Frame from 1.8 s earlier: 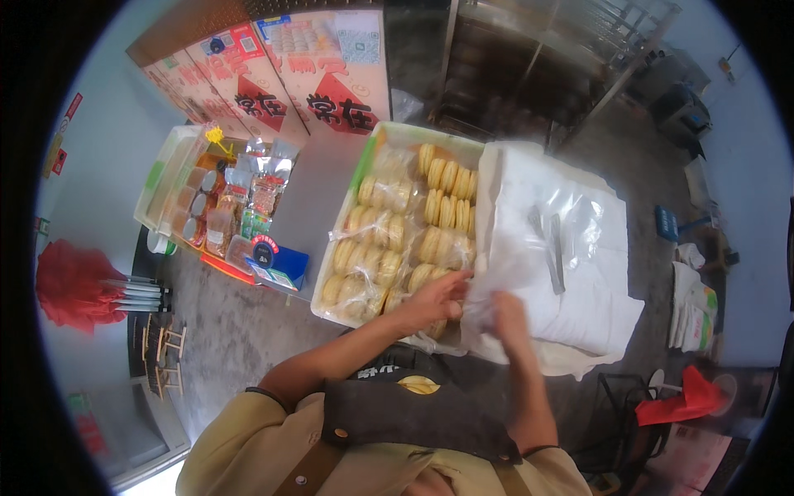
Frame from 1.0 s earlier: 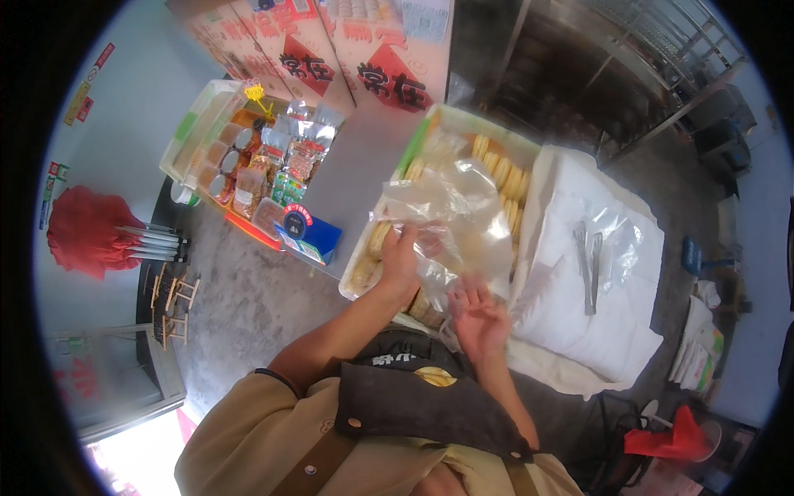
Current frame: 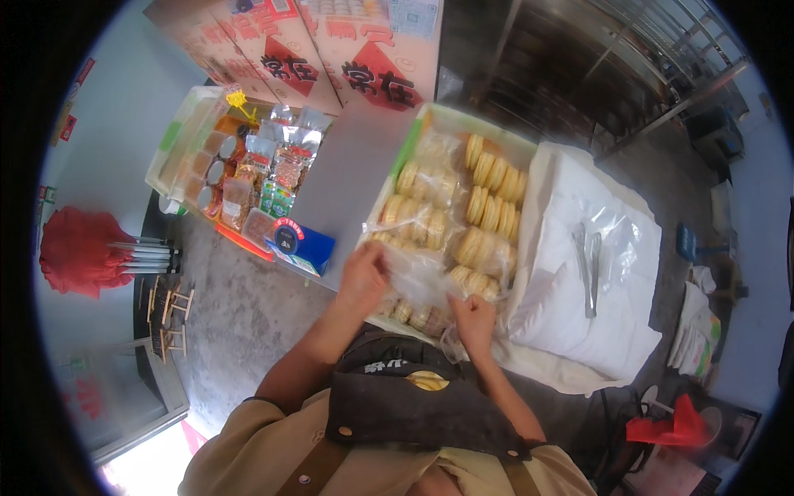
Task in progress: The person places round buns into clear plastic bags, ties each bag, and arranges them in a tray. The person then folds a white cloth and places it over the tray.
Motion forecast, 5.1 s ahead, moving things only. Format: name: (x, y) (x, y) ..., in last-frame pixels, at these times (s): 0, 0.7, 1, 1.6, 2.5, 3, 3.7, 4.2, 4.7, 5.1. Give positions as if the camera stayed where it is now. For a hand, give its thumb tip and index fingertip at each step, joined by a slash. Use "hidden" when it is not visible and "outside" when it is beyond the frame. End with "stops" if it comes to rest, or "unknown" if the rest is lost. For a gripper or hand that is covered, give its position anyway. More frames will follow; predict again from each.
clear plastic bag: (419, 279) (437, 312) (442, 310) (448, 299) (488, 219) (492, 212) (466, 228) (419, 281) (423, 297) (409, 310)
row of round yellow buns: (494, 213) (494, 213) (494, 213) (494, 213) (494, 213) (496, 210) (475, 224) (417, 285) (412, 322) (392, 336)
left hand: (375, 241)/(378, 247) (409, 254)/(408, 261) (418, 254)/(419, 260) (447, 258)/(448, 256) (442, 197)/(451, 194) (485, 188)/(494, 197) (428, 223)/(424, 202) (378, 271)/(381, 273) (360, 306)/(365, 309) (425, 344)/(437, 306)
right hand: (449, 301)/(460, 314) (528, 250)/(542, 238) (548, 256)/(554, 245) (466, 292)/(479, 271) (513, 236)/(518, 223) (509, 206)/(504, 211) (502, 246)/(509, 234) (458, 277)/(457, 280) (498, 303)/(505, 310) (436, 336)/(443, 335)

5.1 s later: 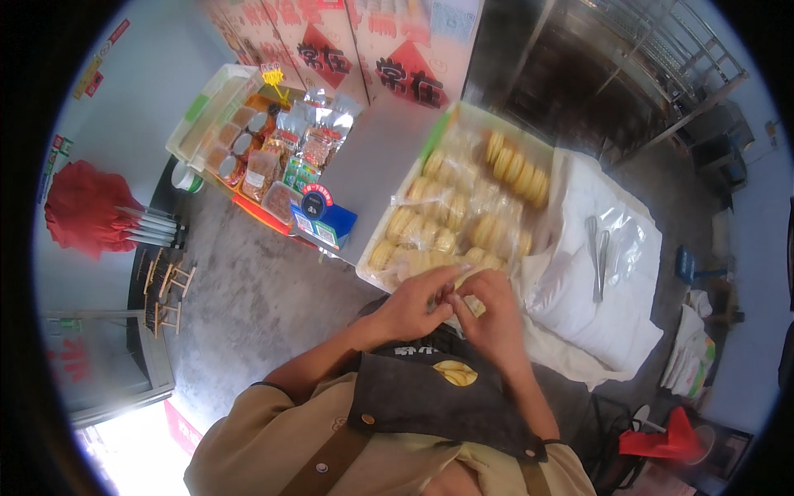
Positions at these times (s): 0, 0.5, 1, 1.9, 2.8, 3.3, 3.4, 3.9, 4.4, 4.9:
clear plastic bag: (437, 268) (428, 270) (446, 268) hidden hidden hidden (471, 280) (445, 263) (441, 268) (486, 206)
row of round yellow buns: (434, 265) (415, 264) (435, 260) hidden hidden hidden hidden (443, 260) (440, 268) (486, 206)
left hand: (447, 305)/(462, 267) (447, 287)/(447, 302) (437, 273)/(438, 273) (447, 258)/(453, 249) (452, 266)/(449, 269) (458, 261)/(461, 252) (456, 267)/(458, 262) (441, 279)/(439, 278) (417, 280)/(401, 268) (476, 221)/(454, 191)
right hand: (461, 294)/(468, 291) (448, 291)/(450, 289) (448, 297)/(447, 283) (449, 278)/(437, 268) (397, 260)/(396, 253) (449, 256)/(450, 252) (465, 260)/(470, 260) (455, 282)/(453, 277) (466, 245)/(466, 237) (503, 214)/(511, 201)

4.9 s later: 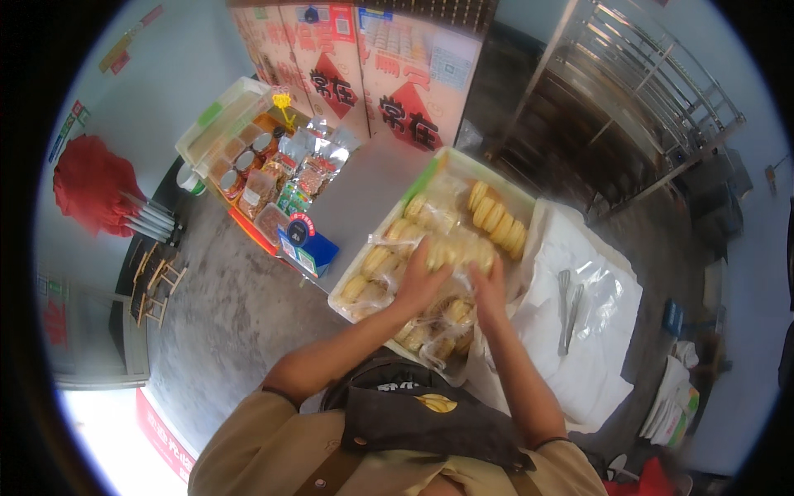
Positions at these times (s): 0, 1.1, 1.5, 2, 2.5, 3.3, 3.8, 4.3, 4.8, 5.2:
clear plastic bag: (458, 253) (471, 243) stops
row of round yellow buns: (458, 253) (471, 243) stops
clear plastic bag: (599, 288) (598, 297) (623, 318) (613, 327) (531, 286) (447, 249) (445, 277) (436, 276) (439, 281) (479, 227)
left hand: (446, 267)/(429, 235) (459, 297)/(461, 267) (484, 309)/(488, 279) (545, 317)/(546, 298) (515, 277)/(517, 287) (414, 241)/(416, 224) (434, 285)/(433, 286) (448, 259)/(445, 255) (401, 259)/(402, 266) (423, 202)/(439, 198)
right hand: (472, 263)/(484, 250) (591, 314)/(596, 317) (643, 333)/(639, 333) (569, 337)/(572, 325) (512, 324)/(524, 309) (465, 271)/(460, 273) (451, 288)/(444, 297) (440, 291)/(451, 287) (486, 299)/(485, 292) (517, 260)/(518, 248)

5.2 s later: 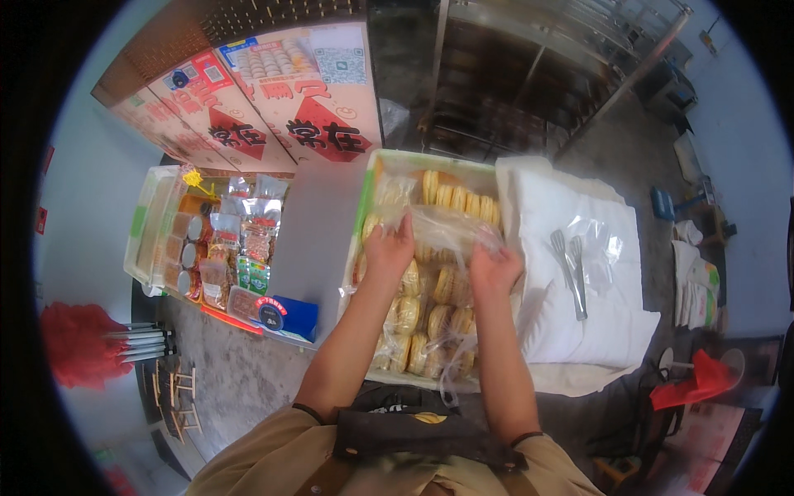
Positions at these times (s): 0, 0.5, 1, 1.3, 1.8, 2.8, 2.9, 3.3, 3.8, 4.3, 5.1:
clear plastic bag: (447, 231) (445, 201) (450, 201) (447, 206) (446, 201) (428, 301) (425, 307) (422, 357) (417, 365) (426, 360) (410, 345)
row of round yellow buns: (459, 200) (459, 200) (451, 200) (447, 205) (446, 198) (426, 299) (424, 305) (416, 358) (419, 360) (435, 366) (412, 353)
left hand: (377, 223)/(391, 210) (417, 202)/(422, 188) (436, 187)/(427, 176) (433, 190)/(430, 187) (428, 176)/(434, 178) (363, 304)/(360, 307) (359, 316)/(356, 319) (407, 374)/(411, 360) (420, 370)/(420, 383) (407, 353)/(419, 366) (388, 377)/(397, 375)
right hand: (500, 242)/(495, 227) (466, 220)/(468, 211) (463, 211)/(472, 206) (464, 197)/(466, 206) (473, 185)/(462, 193) (504, 315)/(501, 313) (511, 323)/(509, 323) (445, 383)/(453, 385) (432, 383)/(436, 373) (433, 396)/(435, 391) (433, 325)/(437, 322)

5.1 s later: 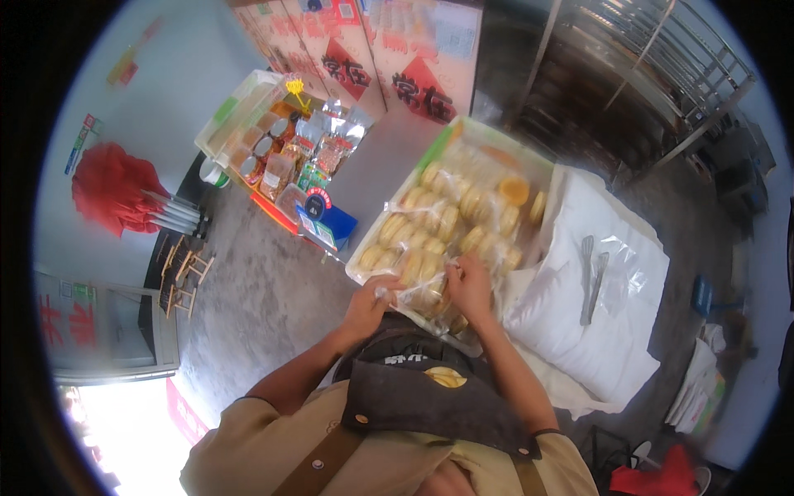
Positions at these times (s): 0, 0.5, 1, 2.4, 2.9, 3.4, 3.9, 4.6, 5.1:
clear plastic bag: (422, 273) (424, 279) (430, 272) (435, 270) (448, 235) (470, 158) (475, 168) (467, 157) (467, 157)
row of round yellow buns: (422, 269) (422, 284) (428, 277) (435, 270) (448, 235) (470, 158) (475, 168) (467, 157) (467, 157)
clear plastic bag: hidden hidden hidden hidden (619, 251) (619, 251) (619, 251) (671, 266) (562, 269)
left hand: (390, 292)/(398, 295) (427, 242)/(444, 251) (435, 266)/(442, 269) (412, 266)/(411, 247) (436, 251)/(425, 226) (454, 171)/(458, 145) (465, 174)/(471, 150) (506, 214)/(509, 184) (568, 251)/(573, 245)
right hand: (450, 264)/(455, 265) (435, 279)/(431, 273) (442, 256)/(440, 256) (467, 268)/(474, 260) (458, 250)/(476, 240) (474, 167)/(486, 164) (531, 198)/(533, 191) (690, 284)/(684, 274) (553, 268)/(536, 263)

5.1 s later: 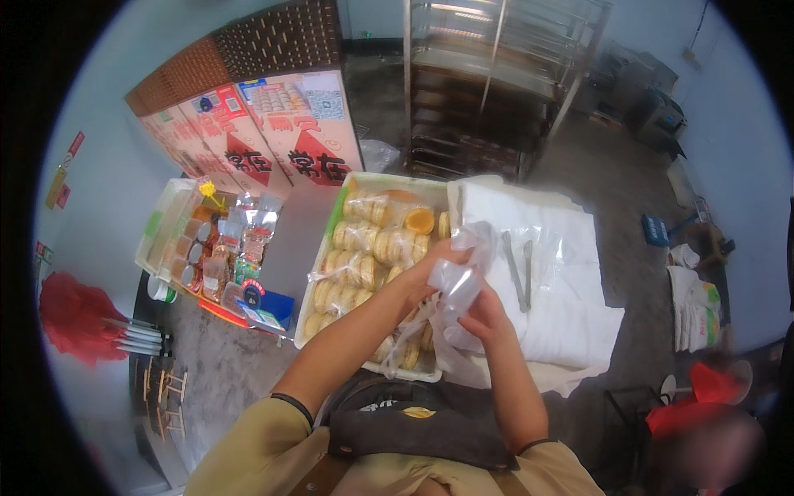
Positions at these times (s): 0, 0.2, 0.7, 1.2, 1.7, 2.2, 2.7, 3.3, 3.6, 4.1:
clear plastic bag: (462, 273) (442, 275) (417, 274) (424, 278) (410, 281) (379, 289) (348, 281) (382, 305) (374, 319) (383, 345)
clear plastic bag: hidden hidden hidden hidden (469, 262) (540, 265) (518, 254) stops
left hand: (476, 254)/(481, 247) (440, 251)/(435, 240) (400, 246)/(393, 240) (399, 241)/(396, 246) (387, 258)/(381, 269) (357, 259)/(359, 264) (326, 249)/(334, 248) (386, 320)/(388, 322) (338, 292)/(341, 299) (375, 319)/(369, 322)
right hand: (468, 275)/(452, 277) (478, 266)/(457, 265) (466, 256)/(460, 270) (485, 262)/(483, 278) (493, 245)/(491, 250) (561, 282)/(570, 281) (403, 290)/(396, 295) (380, 322)/(395, 331) (412, 334)/(424, 337) (408, 319)/(406, 325)

